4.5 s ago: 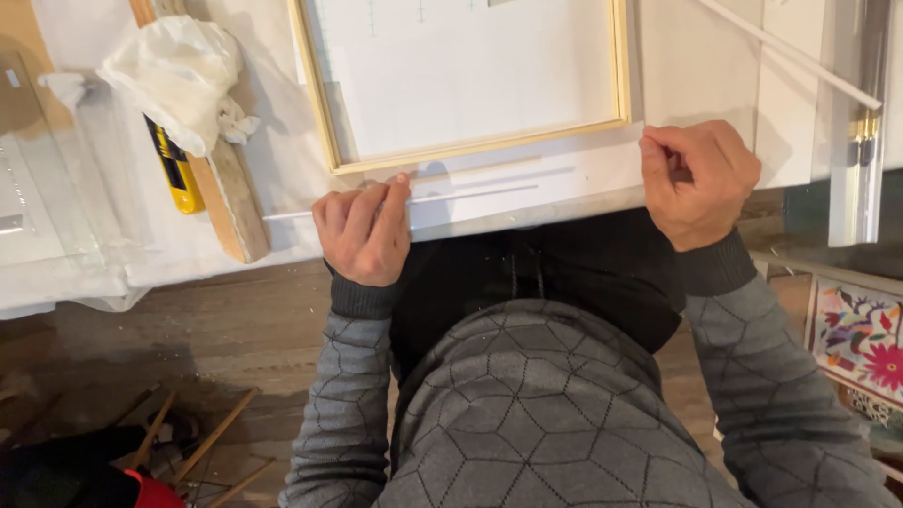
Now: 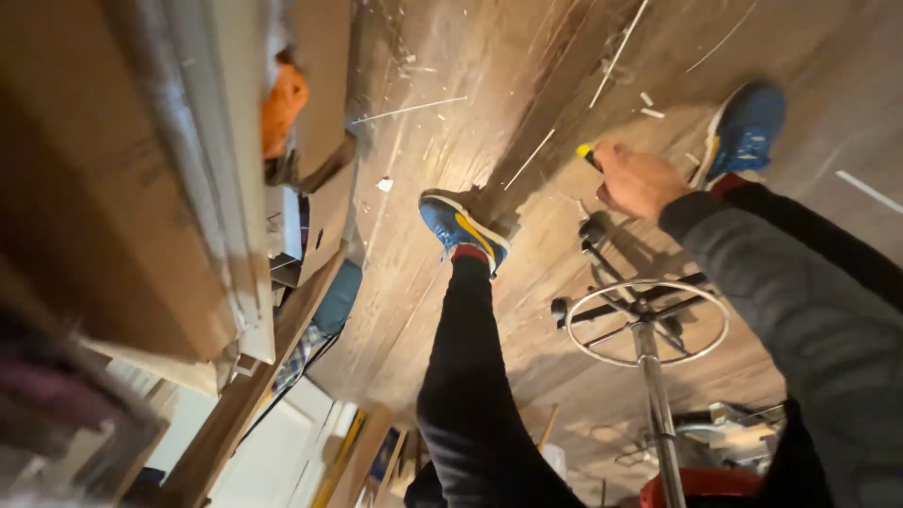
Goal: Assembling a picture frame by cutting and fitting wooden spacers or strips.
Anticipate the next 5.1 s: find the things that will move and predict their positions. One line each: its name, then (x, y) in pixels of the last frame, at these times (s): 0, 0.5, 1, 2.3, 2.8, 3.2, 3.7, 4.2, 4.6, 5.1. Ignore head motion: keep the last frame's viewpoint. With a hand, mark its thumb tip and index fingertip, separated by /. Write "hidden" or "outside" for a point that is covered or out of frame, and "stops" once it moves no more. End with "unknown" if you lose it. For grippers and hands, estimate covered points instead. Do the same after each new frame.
thin white spacer strip: hidden (108, 234) (40, 319) (86, 315) (84, 332) (102, 288) (117, 284) (94, 277) (108, 270) (105, 278)
large yellow and black utility knife: (593, 157) (588, 338) hidden outside stops
right hand: (600, 185)/(604, 164) (551, 449)/(563, 405) outside unknown

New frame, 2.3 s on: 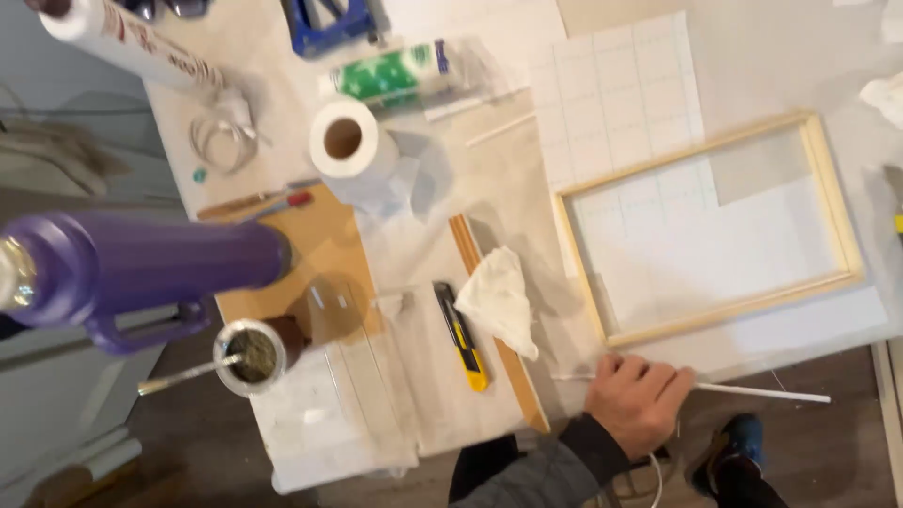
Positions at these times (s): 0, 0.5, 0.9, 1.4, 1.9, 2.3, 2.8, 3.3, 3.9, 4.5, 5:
thin white spacer strip: (698, 385) (682, 395) (682, 368) (704, 371) (731, 368) (721, 364) (741, 372) (725, 355) (738, 362) (745, 378) (743, 372)
left hand: (676, 399)/(685, 385) (675, 404)/(681, 385) (679, 385)/(683, 358) (699, 378)/(703, 359) (716, 375)/(731, 357) (712, 371)/(720, 348) (720, 374)/(729, 349) (715, 364)/(727, 346) (720, 372)/(733, 353) (731, 386)/(744, 371) (726, 378)/(741, 365)

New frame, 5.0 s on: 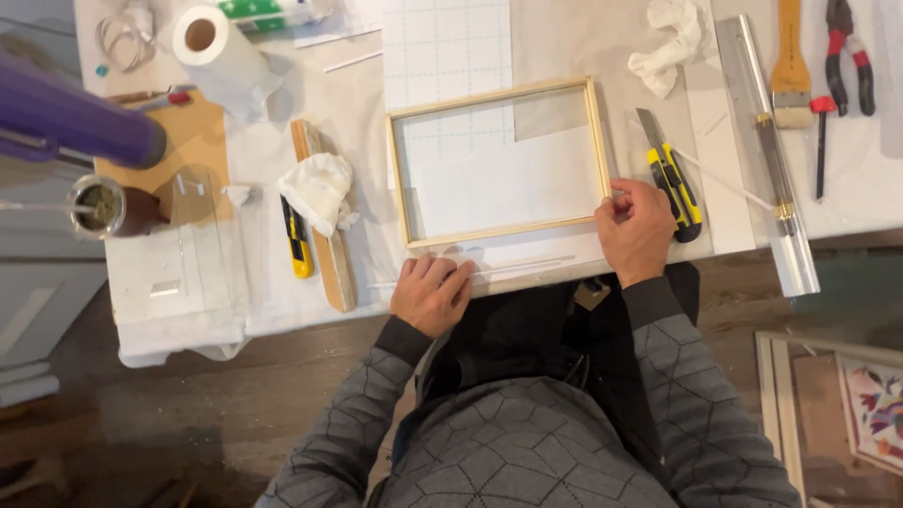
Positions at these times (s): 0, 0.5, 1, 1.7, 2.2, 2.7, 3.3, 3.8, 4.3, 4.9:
thin white spacer strip: (476, 274) (476, 272) (472, 265) (466, 260) (475, 293) (469, 349) (491, 311) (479, 342) (449, 385) (442, 392)
large yellow and black utility knife: (670, 181) (670, 181) (670, 181) (670, 181) (670, 181) (670, 181) (678, 255) (557, 336) (520, 357) (517, 364)
left hand: (466, 279)/(471, 266) (466, 276)/(470, 259) (464, 268)/(468, 249) (458, 259)/(459, 241) (354, 323)/(355, 328) (530, 317)/(540, 292) (504, 303)/(517, 284) (494, 334)/(503, 322) (495, 350)/(496, 343) (495, 357)/(494, 351)
right hand: (608, 203)/(615, 187) (603, 203)/(608, 185) (608, 203)/(614, 189) (540, 255)/(540, 247) (613, 276)/(620, 254) (619, 234)/(635, 208) (662, 246)/(681, 208) (547, 338)/(544, 328) (511, 358)/(520, 355) (511, 364)/(521, 363)

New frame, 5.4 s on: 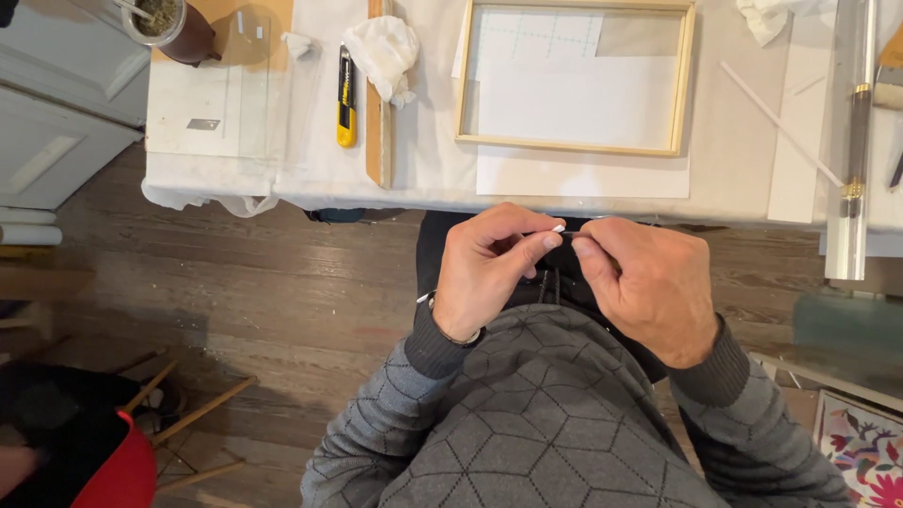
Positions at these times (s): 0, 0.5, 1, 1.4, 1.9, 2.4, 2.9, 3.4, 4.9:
thin white spacer strip: (494, 261) (492, 260) (494, 258) (501, 264) (502, 256) (499, 250) (234, 206) (313, 192) (547, 261)
large yellow and black utility knife: (581, 237) (585, 237) (581, 248) (586, 252) (632, 284) (611, 290) (763, 367) (798, 381) (671, 339)
left hand: (552, 238)/(557, 227) (556, 239)/(556, 233) (554, 245)/(554, 241) (559, 245)/(567, 232) (554, 240)/(563, 219) (559, 246)/(560, 228) (93, 190)/(103, 178) (353, 178)/(345, 155) (482, 266)/(482, 246)
right hand: (577, 241)/(586, 240) (575, 238)/(587, 239) (575, 252)/(586, 252) (580, 256)/(594, 259) (595, 250)/(586, 242) (577, 240)/(573, 242) (782, 292)/(778, 293) (865, 319)/(864, 311) (676, 271)/(669, 281)

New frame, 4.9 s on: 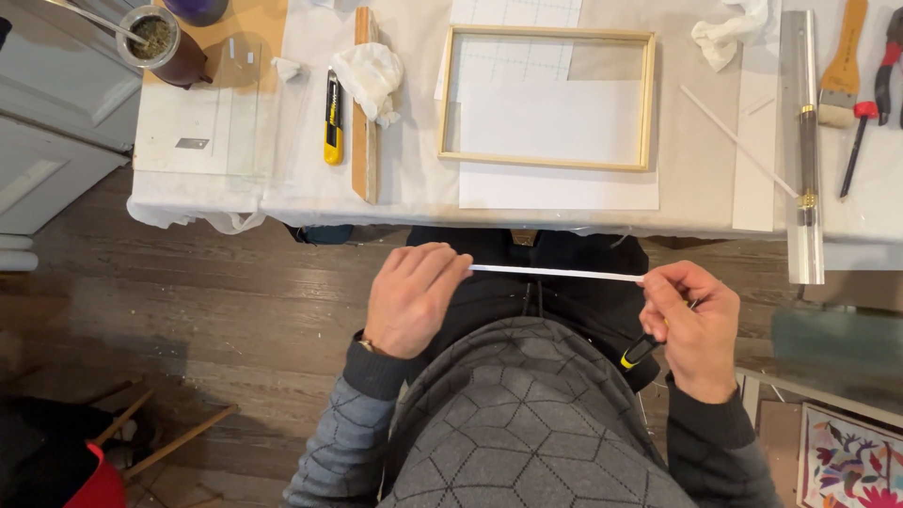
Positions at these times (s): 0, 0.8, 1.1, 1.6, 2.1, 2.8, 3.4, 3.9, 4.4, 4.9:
thin white spacer strip: (529, 271) (524, 272) (539, 257) (456, 286) (493, 246) (467, 250) (468, 245) (462, 244) (458, 237) (468, 247)
large yellow and black utility knife: (649, 343) (657, 343) (665, 341) (608, 305) (565, 312) (554, 270) (555, 280) (554, 281) (557, 283) (564, 287)
left hand: (468, 276)/(467, 256) (413, 271)/(410, 253) (363, 263)/(362, 254) (550, 294)/(554, 248) (514, 243)/(523, 224) (533, 273)/(533, 257) (534, 278)/(535, 260) (536, 281)/(537, 262) (538, 286)/(539, 269) (542, 289)/(547, 271)
right hand: (651, 278)/(645, 287) (657, 279)/(651, 284) (677, 275)/(669, 282) (573, 275)/(571, 278) (574, 273)/(549, 273) (553, 267)/(553, 251) (555, 273)/(555, 260) (557, 275)/(555, 261) (557, 281)/(561, 266) (557, 283)/(560, 268)

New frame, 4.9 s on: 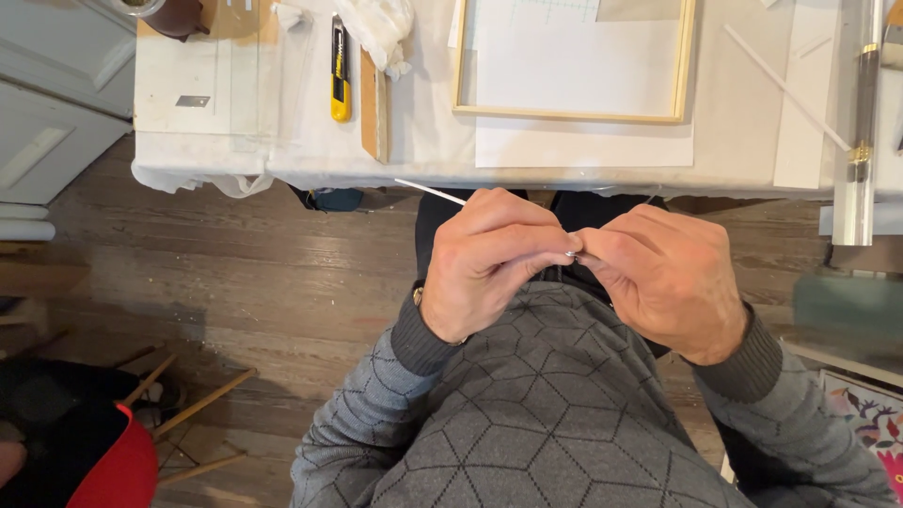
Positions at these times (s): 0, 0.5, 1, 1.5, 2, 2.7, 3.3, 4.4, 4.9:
thin white spacer strip: (484, 214) (473, 238) (505, 209) (508, 215) (507, 216) (508, 218) (510, 222) (480, 252) (505, 217)
large yellow and black utility knife: (587, 258) (633, 282) (623, 236) (577, 218) (575, 220) (579, 222) (579, 227) (581, 237) (625, 231)
left hand: (564, 260)/(571, 240) (554, 240)/(557, 223) (522, 199)/(528, 192) (529, 209)/(535, 210) (527, 208)/(534, 209) (532, 208)/(538, 212) (530, 215)/(535, 214) (540, 227)/(543, 222) (531, 205)/(532, 190)
right hand: (579, 253)/(583, 238) (627, 236)/(608, 231) (609, 250)/(617, 199) (590, 245)/(584, 189) (590, 248)/(581, 190) (592, 249)/(582, 192) (590, 251)/(584, 195) (588, 259)/(589, 207) (585, 256)/(596, 240)

